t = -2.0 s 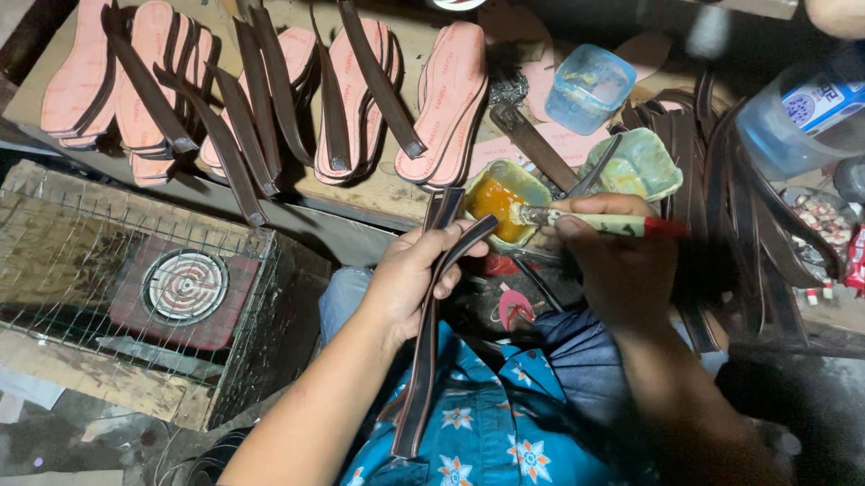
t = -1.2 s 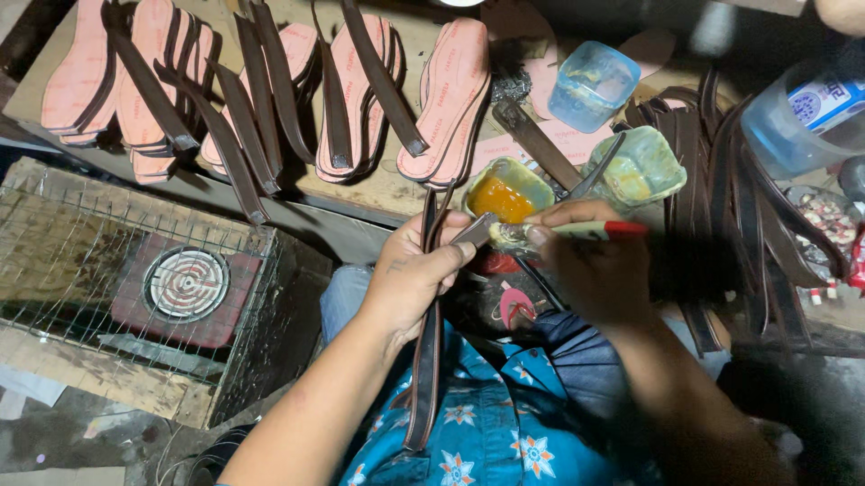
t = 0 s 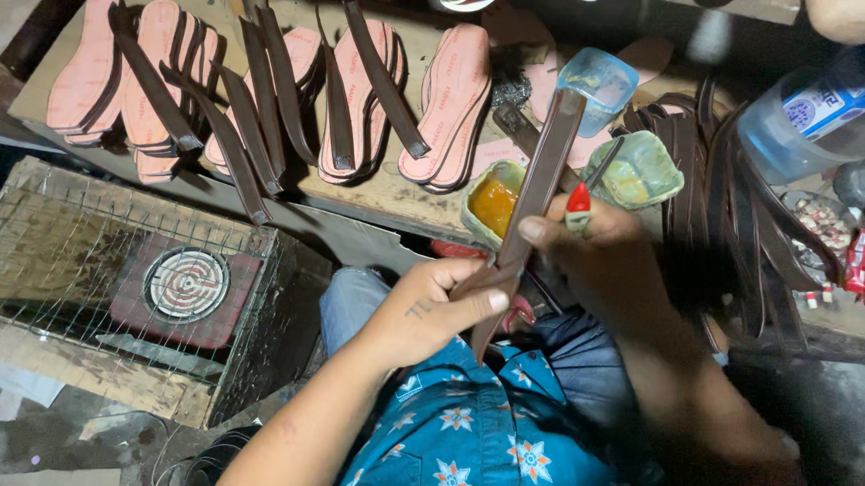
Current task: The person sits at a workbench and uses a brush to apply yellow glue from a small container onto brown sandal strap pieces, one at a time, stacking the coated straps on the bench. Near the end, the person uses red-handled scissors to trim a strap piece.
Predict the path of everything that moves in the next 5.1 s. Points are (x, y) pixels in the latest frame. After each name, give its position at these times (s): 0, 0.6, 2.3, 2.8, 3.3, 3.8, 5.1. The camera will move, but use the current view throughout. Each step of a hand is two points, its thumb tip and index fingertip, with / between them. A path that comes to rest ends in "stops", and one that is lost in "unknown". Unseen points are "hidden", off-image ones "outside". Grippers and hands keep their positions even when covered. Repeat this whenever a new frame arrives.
glue brush with red-tipped handle: (578, 216) (536, 292) (594, 206) (532, 194) (581, 222) (571, 225) (554, 182)
brown sandal strap: (530, 216) (351, 165) hidden hidden hidden hidden hidden
brown sandal strap: (480, 281) (396, 266) (351, 144) (386, 319) (425, 298) (422, 300) (370, 250)
brown sandal strap: (469, 285) (386, 253) (341, 144) (400, 312) (422, 284) (415, 286) (344, 247)
left hand: (496, 292)/(504, 292) (412, 201)/(412, 185) outside (410, 220)/(438, 244) (462, 248)/(467, 226) (452, 242)/(456, 215) (396, 276)/(391, 269)
right hand: (531, 234)/(535, 243) (515, 296)/(510, 277) (578, 219)/(583, 200) (514, 204)/(524, 190) (557, 237)/(576, 215) (544, 233)/(561, 219) (543, 194)/(549, 181)

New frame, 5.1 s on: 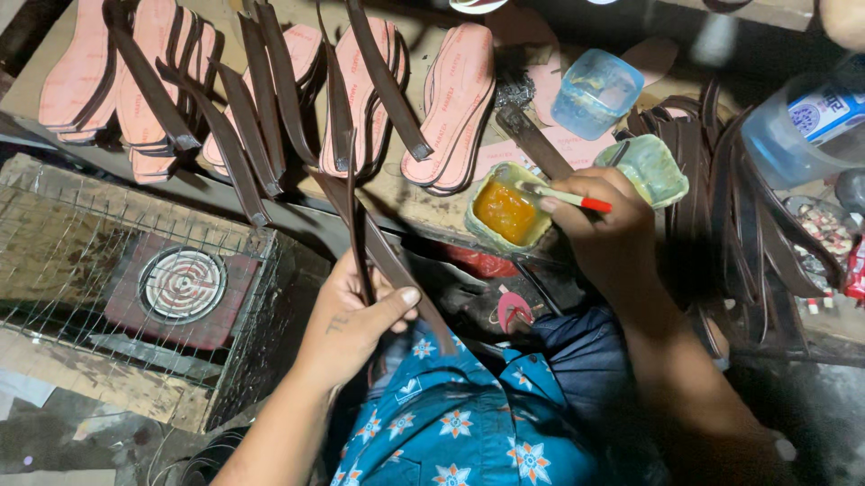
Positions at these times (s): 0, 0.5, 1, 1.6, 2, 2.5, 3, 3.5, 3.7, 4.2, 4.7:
glue brush with red-tipped handle: (564, 196) (559, 291) (549, 280) (549, 287) (586, 270) (605, 282) (633, 258) (558, 252) (555, 280) (568, 301) (591, 282)
brown sandal strap: (384, 259) (390, 195) (401, 194) (396, 194) (319, 59) hidden hidden hidden hidden hidden hidden
brown sandal strap: (359, 257) (370, 192) (388, 180) (386, 180) (277, 36) (282, 8) outside (383, 200) (365, 251) (364, 229) (328, 219)
left hand: (410, 285)/(404, 278) (448, 231)/(437, 217) (449, 230)/(438, 223) (446, 231)/(436, 218) (363, 149)/(333, 118) unknown
right hand: (552, 207)/(558, 195) (541, 298)/(551, 278) (532, 285)/(541, 270) (532, 291)/(541, 278) (564, 274)/(573, 259) (583, 287)/(590, 271) (601, 261)/(613, 242) (516, 301)/(547, 246) (548, 307)/(552, 276) (563, 307)/(554, 292) (581, 291)/(578, 272)

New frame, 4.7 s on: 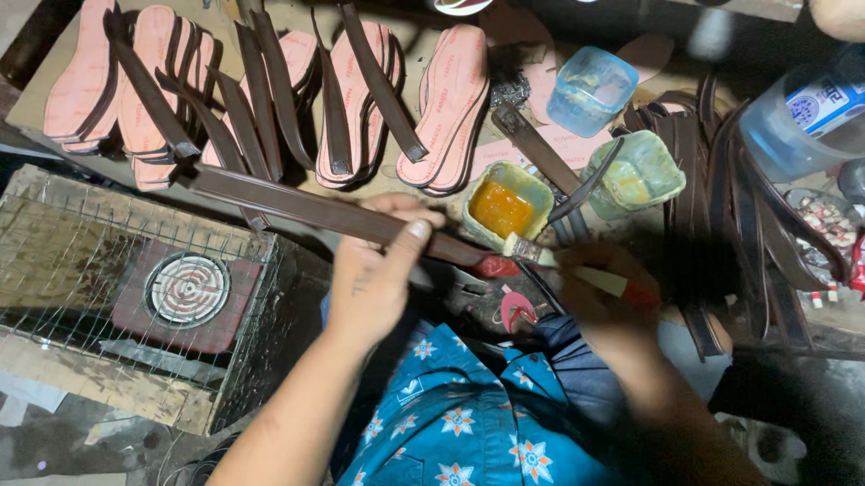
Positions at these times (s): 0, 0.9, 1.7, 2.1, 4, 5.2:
glue brush with red-tipped handle: (578, 270) (623, 211) (571, 262) (541, 257) (632, 239) (772, 224)
brown sandal strap: (331, 215) (443, 262) (455, 237) (534, 218) outside hidden
left hand: (424, 226)/(411, 198) (465, 254)/(503, 222) (469, 229)/(479, 214) (495, 252)/(500, 220) outside (454, 290)/(456, 281)
right hand: (570, 279)/(566, 261) (591, 215)/(587, 202) (548, 258)/(545, 252) (510, 273)/(509, 274) (624, 237)/(606, 217) (734, 233)/(785, 204)

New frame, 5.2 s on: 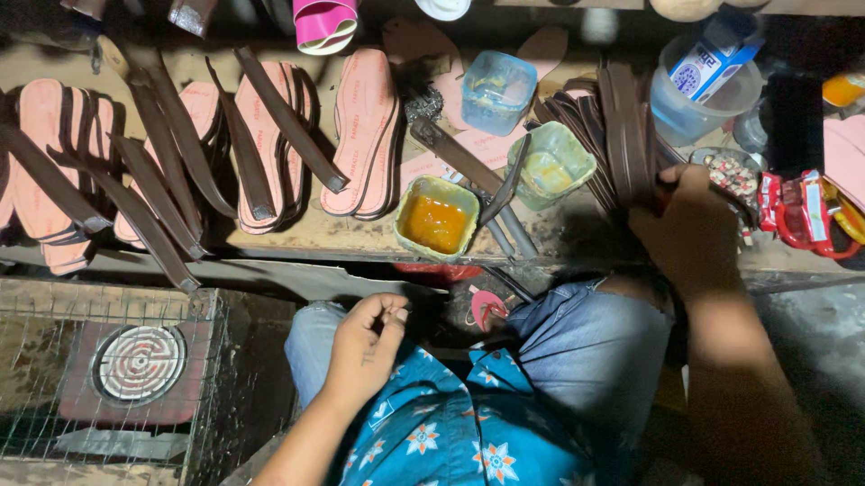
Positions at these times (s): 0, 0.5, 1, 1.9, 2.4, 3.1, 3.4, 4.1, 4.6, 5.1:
glue brush with red-tipped handle: (665, 197) (550, 348) (499, 353) (451, 228) (497, 223) (505, 247) (511, 241) (495, 259) (508, 253) (464, 304)
bunch of brown sandal straps: (626, 142) (454, 264) (357, 287) (307, 297) (352, 271) (358, 272) (349, 282) (392, 299) (267, 276) (303, 276)
brown sandal strap: hidden hidden hidden (358, 335) (376, 334) (382, 339) (378, 343) (453, 266) (199, 192) (224, 184)
left hand: (402, 313)/(404, 303) (510, 326)/(506, 282) (395, 294)/(399, 263) (348, 301)/(352, 293) (382, 300)/(390, 271) (392, 310)/(406, 273) (384, 323)/(400, 282) (423, 351)/(427, 333) (321, 266)/(321, 269) (356, 269)/(354, 280)
right hand: (637, 210)/(671, 178) (511, 349)/(522, 323) (470, 366)/(471, 349) (447, 238)/(447, 218) (492, 223)/(513, 196) (492, 243)/(509, 222) (495, 244)/(512, 223) (455, 277)/(451, 275) (498, 251)/(477, 239) (452, 305)/(452, 300)

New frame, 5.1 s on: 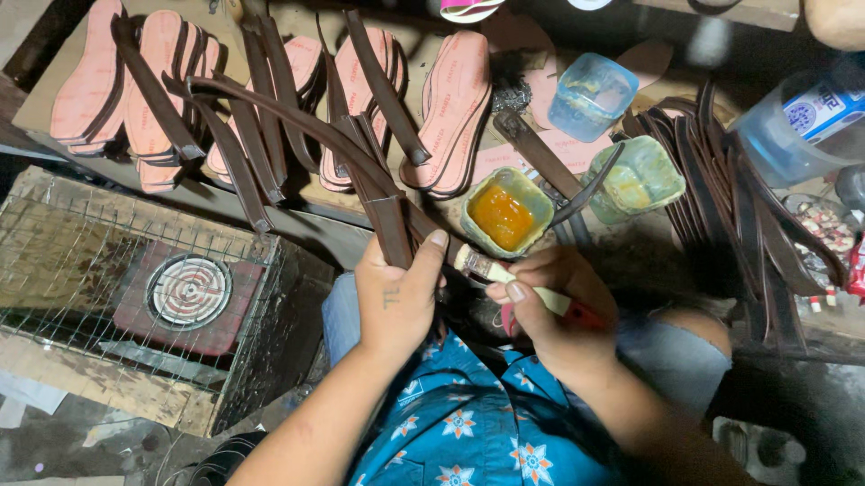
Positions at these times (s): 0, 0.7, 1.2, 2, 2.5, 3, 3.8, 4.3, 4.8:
glue brush with red-tipped handle: (534, 289) (566, 282) (695, 132) (546, 197) (540, 200) (552, 221) (595, 214) (587, 241) (565, 246)
bunch of brown sandal straps: (392, 232) (433, 238) (413, 256) (388, 256) (436, 263) (481, 261) (433, 261) stops
brown sandal strap: (331, 138) (416, 168) (604, 79) (639, 6) stops
left hand: (440, 236)/(435, 246) (476, 269)/(466, 271) (442, 271)/(436, 252) (415, 254)/(417, 232) (465, 277)/(462, 242) (509, 280)/(509, 264) (461, 263)/(460, 245) (466, 263)/(466, 247) (467, 266)/(467, 251)
right hand: (522, 287)/(523, 283) (534, 272)/(528, 256) (608, 138)/(619, 123) (535, 211)/(539, 204) (532, 214)/(535, 204) (523, 260)/(538, 214) (629, 253)/(622, 224) (587, 237)/(588, 229) (558, 254)/(559, 245)

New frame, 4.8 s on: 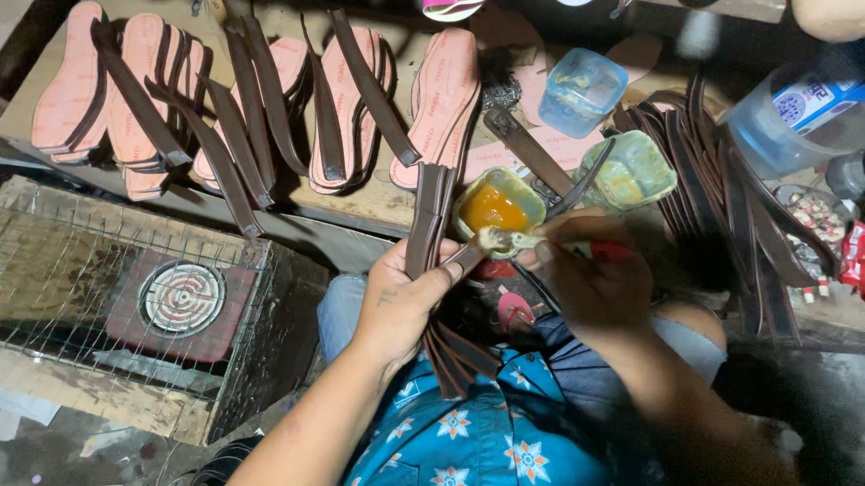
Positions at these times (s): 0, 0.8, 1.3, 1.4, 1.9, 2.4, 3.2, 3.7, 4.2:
glue brush with red-tipped handle: (554, 246) (569, 278) (575, 250) (589, 239) (528, 296) (527, 303) (597, 292) (577, 292) (554, 233)
bunch of brown sandal straps: (426, 263) (410, 257) (459, 273) (478, 298) (352, 230) (348, 229) (338, 69) (303, 52) (289, 153)
brown sandal strap: (441, 283) (441, 285) (518, 259) (536, 240) (313, 155) (324, 167) (393, 69) hidden hidden
left hand: (454, 269)/(454, 253) (451, 265)/(444, 251) (486, 309)/(490, 294) (496, 327)/(502, 315) (394, 222)/(395, 227) (388, 217)/(393, 223) (382, 130)/(372, 95) outside outside
right hand: (547, 254)/(548, 245) (550, 265)/(543, 254) (528, 265)/(535, 264) (543, 251)/(539, 239) (516, 315)/(514, 297) (512, 315)/(518, 301) (577, 301)/(584, 289) (563, 301)/(570, 289) (553, 245)/(558, 227)

